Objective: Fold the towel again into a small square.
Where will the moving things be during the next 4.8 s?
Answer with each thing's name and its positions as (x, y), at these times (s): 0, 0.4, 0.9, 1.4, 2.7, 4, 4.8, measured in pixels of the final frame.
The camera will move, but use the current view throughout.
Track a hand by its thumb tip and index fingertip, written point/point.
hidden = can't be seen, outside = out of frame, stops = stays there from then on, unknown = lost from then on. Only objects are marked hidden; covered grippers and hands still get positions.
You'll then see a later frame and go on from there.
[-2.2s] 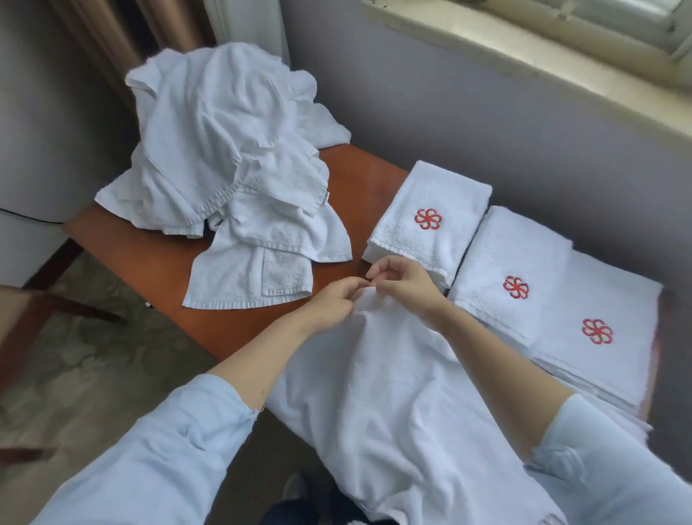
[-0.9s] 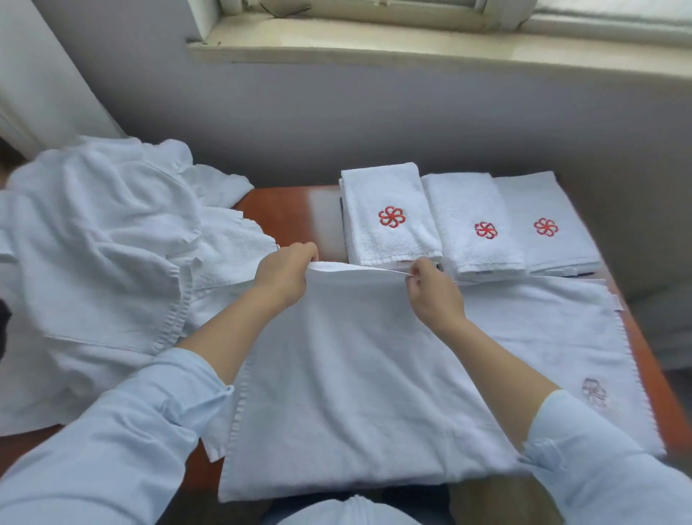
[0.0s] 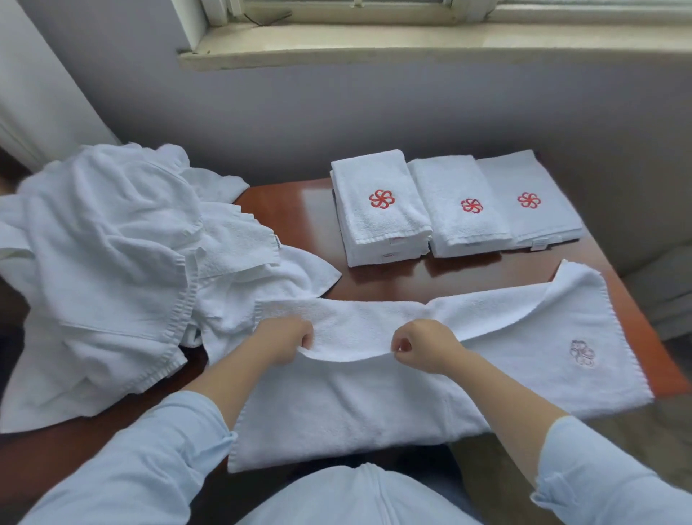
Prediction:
white towel with red flower logo: (427, 373) (426, 376) (426, 367) (429, 367) (423, 388) (479, 351) (450, 356)
left hand: (286, 344)/(306, 342) (366, 346)/(349, 339) (492, 333)/(489, 320) (487, 317)/(490, 318) (524, 367)/(521, 358) (479, 333)/(469, 300) (381, 347)/(389, 348)
right hand: (400, 349)/(395, 356) (427, 337)/(408, 333) (558, 320)/(535, 299) (586, 292)/(561, 289) (621, 380)/(603, 363) (522, 315)/(502, 293) (476, 337)/(468, 336)

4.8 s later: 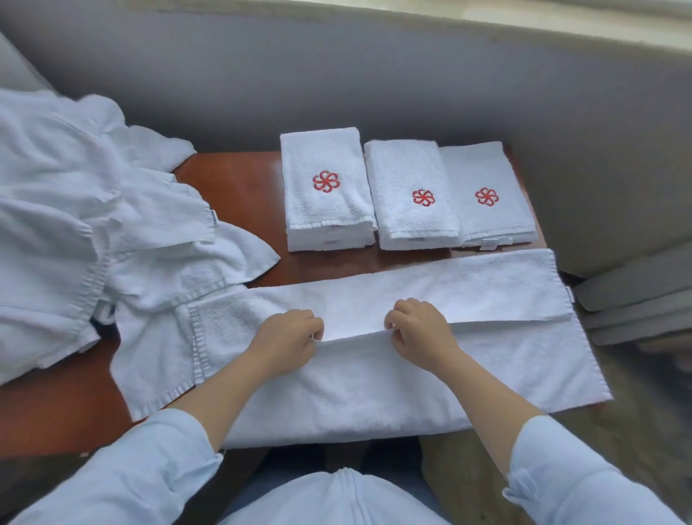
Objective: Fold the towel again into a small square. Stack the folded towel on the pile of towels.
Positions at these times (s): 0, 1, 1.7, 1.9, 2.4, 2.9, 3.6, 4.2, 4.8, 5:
white towel with red flower logo: (378, 352) (385, 358) (388, 349) (388, 349) (388, 349) (388, 349) (396, 346) (394, 354) (400, 349) (389, 328)
left hand: (305, 339)/(314, 339) (209, 373)/(215, 375) (245, 355)/(250, 315) (242, 346)/(249, 306) (242, 444)/(247, 400) (258, 462)/(251, 415) (292, 460)/(296, 422) (308, 432)/(296, 416) (227, 400)/(236, 407) (207, 347)/(215, 361)
right hand: (405, 336)/(397, 334) (282, 369)/(272, 345) (298, 358)/(309, 317) (302, 347)/(308, 309) (305, 420)/(300, 389) (353, 434)/(326, 411) (361, 447)/(336, 420) (356, 417)/(351, 411) (369, 377)/(351, 371) (362, 320)/(352, 312)

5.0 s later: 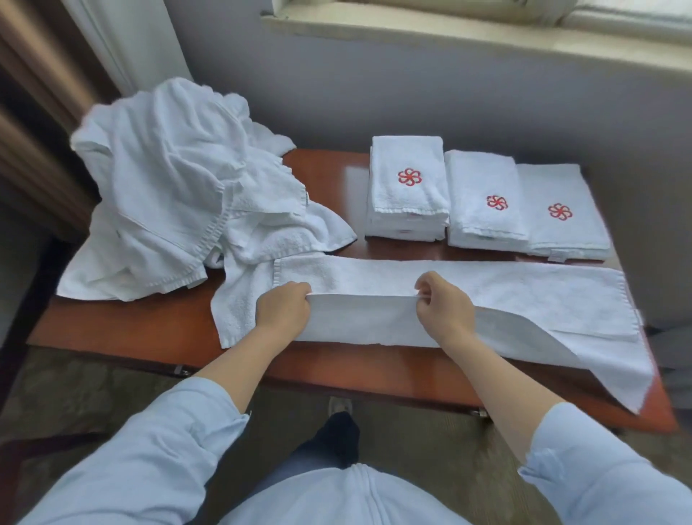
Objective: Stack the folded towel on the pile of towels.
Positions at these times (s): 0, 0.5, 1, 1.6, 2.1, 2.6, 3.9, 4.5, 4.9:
white towel with red flower logo: (454, 308) (445, 300) (430, 297) (439, 301) (462, 299) (457, 299) (433, 295) (446, 292) (490, 286)
left hand: (295, 295)/(301, 306) (297, 272)/(312, 259) (395, 283)/(415, 275) (515, 308)/(541, 297) (541, 301)/(557, 270) (478, 314)/(482, 288) (286, 289)/(275, 261) (306, 270)/(303, 269) (405, 227)/(421, 247)
right hand: (431, 295)/(422, 287) (413, 280)/(402, 268) (472, 310)/(471, 287) (591, 352)/(583, 330) (637, 282)/(618, 262) (542, 307)/(522, 287) (324, 313)/(335, 273) (326, 278)/(329, 270) (410, 253)/(395, 257)

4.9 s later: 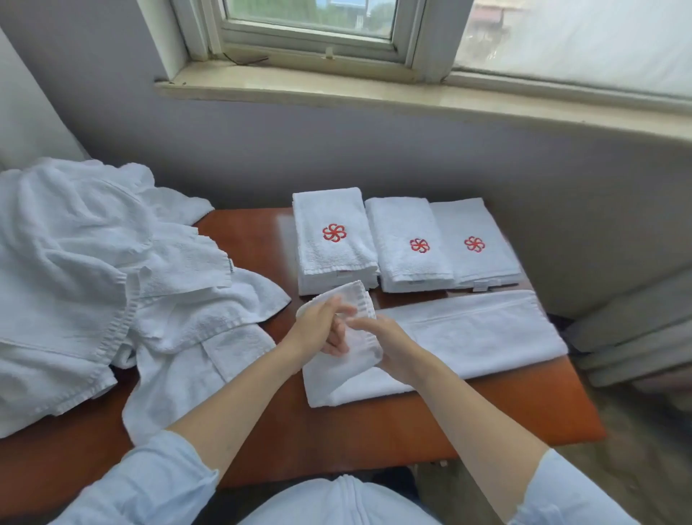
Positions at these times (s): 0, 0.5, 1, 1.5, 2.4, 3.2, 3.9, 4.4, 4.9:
white towel with red flower logo: (427, 344) (454, 339) (447, 346) (447, 346) (412, 386) (450, 382) (386, 379) (355, 374) (342, 375)
left hand: (336, 295)/(356, 311) (387, 327)/(390, 314) (411, 354)/(396, 315) (404, 387)/(389, 327) (475, 364)/(478, 337) (537, 356)/(535, 347) (460, 320)/(467, 314) (335, 331)/(344, 331) (293, 348)/(301, 345)
right hand: (345, 324)/(331, 327) (438, 335)/(427, 315) (422, 356)/(413, 318) (419, 383)/(421, 326) (515, 392)/(537, 374) (541, 396)/(554, 381) (478, 371)/(486, 375) (351, 382)/(355, 382) (296, 389)/(304, 395)

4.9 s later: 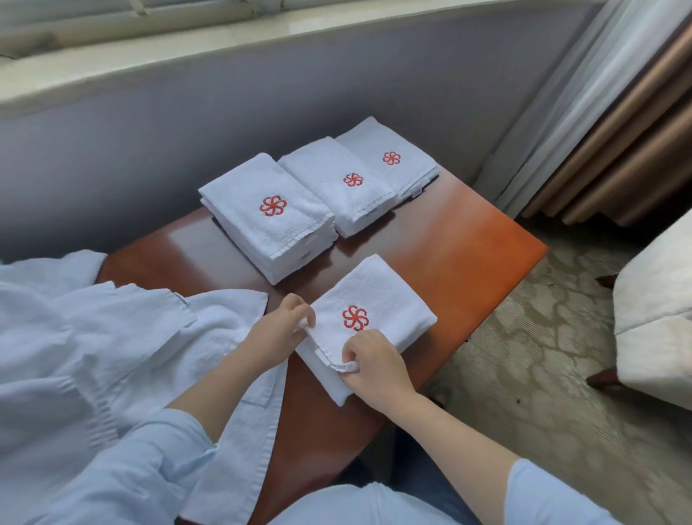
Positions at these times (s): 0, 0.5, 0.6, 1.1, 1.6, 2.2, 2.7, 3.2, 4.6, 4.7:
white towel with red flower logo: (362, 325) (361, 319) (363, 311) (363, 313) (361, 324) (358, 324) (358, 324) (364, 337) (435, 183) (436, 161)
left hand: (303, 334)/(310, 325) (300, 341)/(308, 333) (305, 341)/(313, 332) (327, 362)/(329, 355) (342, 341)/(349, 325) (344, 347)/(362, 269) (343, 355)/(353, 272) (359, 368)/(338, 307) (402, 209)/(401, 151) (404, 190)/(400, 133)
right hand: (335, 362)/(345, 361) (333, 384)/(342, 361) (347, 376)/(353, 356) (390, 382)/(390, 367) (379, 342)/(379, 339) (372, 345)/(376, 271) (372, 346)/(385, 278) (388, 362)/(397, 319) (471, 196)/(455, 155) (471, 172)/(452, 135)

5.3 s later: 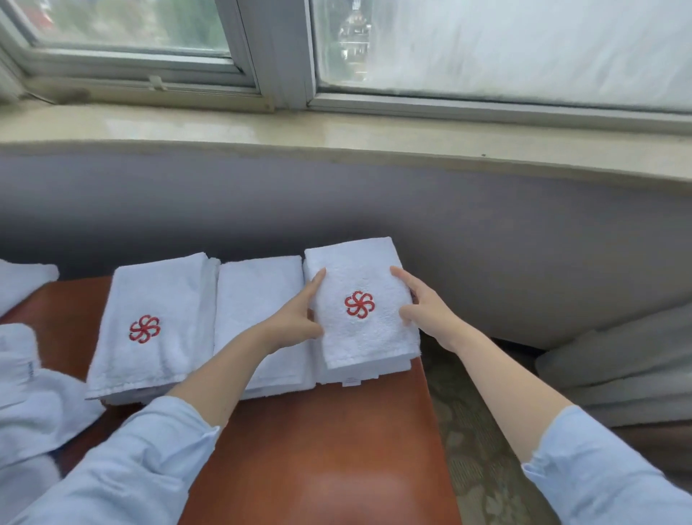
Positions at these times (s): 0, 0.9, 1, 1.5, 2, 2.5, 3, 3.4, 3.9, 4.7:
white towel with red flower logo: hidden hidden hidden hidden hidden outside outside outside outside (150, 478)
left hand: (321, 335)/(326, 272) (318, 335)/(318, 289) (321, 346)/(324, 305) (259, 422)/(244, 351) outside outside outside outside outside outside
right hand: (399, 316)/(390, 272) (388, 331)/(386, 293) (387, 348)/(383, 305) (299, 420)/(287, 341) outside outside outside outside outside (191, 495)/(186, 511)

